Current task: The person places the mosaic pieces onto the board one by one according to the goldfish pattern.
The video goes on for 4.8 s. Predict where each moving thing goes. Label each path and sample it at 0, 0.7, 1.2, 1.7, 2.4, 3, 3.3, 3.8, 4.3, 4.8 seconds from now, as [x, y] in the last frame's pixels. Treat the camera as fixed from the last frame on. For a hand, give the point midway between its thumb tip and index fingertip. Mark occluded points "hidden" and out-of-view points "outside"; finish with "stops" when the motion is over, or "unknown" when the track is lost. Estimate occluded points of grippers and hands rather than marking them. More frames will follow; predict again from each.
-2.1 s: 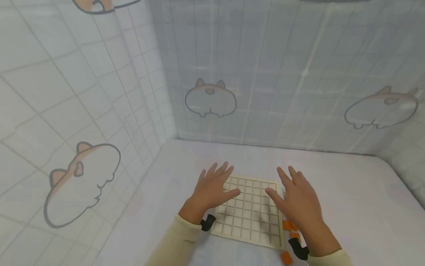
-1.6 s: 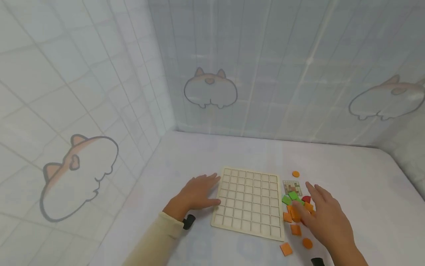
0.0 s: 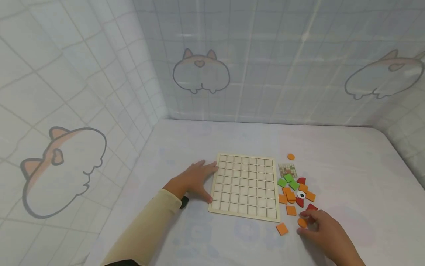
orange square tile: [291, 211] [291, 211] [292, 216] [267, 207] [253, 202] stops
red quarter-circle tile: [312, 208] [312, 208] [312, 208] [312, 208] [312, 208] [312, 208] [312, 208] [312, 208] [311, 206] [290, 200]
right hand: [292, 226] [284, 217] [283, 222] [261, 210] [245, 206] [263, 200] [289, 202] [306, 214] [304, 213] [282, 204]

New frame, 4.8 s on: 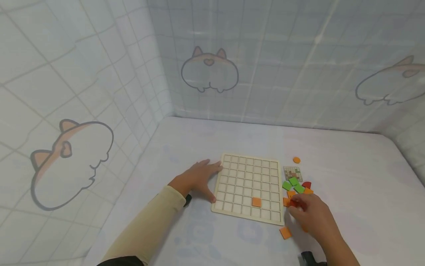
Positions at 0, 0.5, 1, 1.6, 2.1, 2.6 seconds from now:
red quarter-circle tile: [295, 204] [267, 203] stops
right hand: [286, 207] [256, 208] [259, 208] [270, 209] [290, 221] [277, 233]

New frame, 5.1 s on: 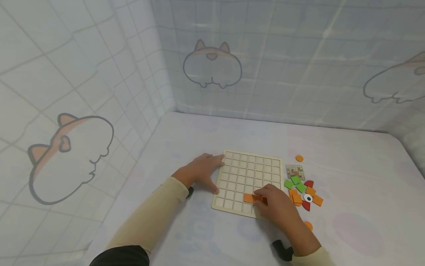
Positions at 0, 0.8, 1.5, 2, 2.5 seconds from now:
orange square tile: [297, 199] [296, 197] [271, 195] [256, 192] [256, 191]
right hand: [249, 202] [291, 201] [265, 199] [250, 196] [252, 195]

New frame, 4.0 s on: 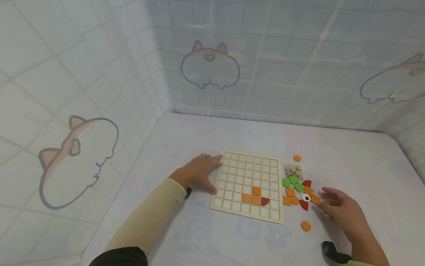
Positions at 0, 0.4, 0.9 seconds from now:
right hand: [315, 197] [309, 202] [304, 197]

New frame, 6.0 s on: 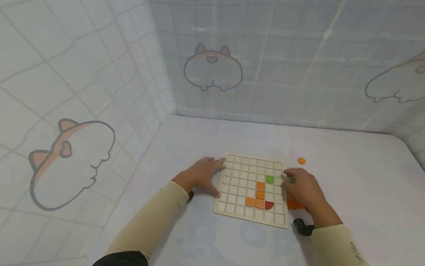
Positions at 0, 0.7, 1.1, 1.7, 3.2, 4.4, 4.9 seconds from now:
green square tile: hidden [298, 181] [301, 182] [282, 179] [278, 181] stops
green square tile: [291, 185] [291, 185] [291, 185] hidden [290, 186] [281, 175] [270, 172]
right hand: [278, 179] [295, 184] [297, 185] [276, 180] [284, 188] [276, 179] [264, 174]

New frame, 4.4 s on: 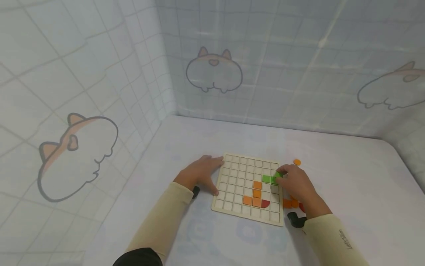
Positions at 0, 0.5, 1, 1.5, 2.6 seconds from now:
green square tile: [278, 175] [267, 171] stops
right hand: [273, 178] [261, 173] [261, 173] [301, 184] [304, 198]

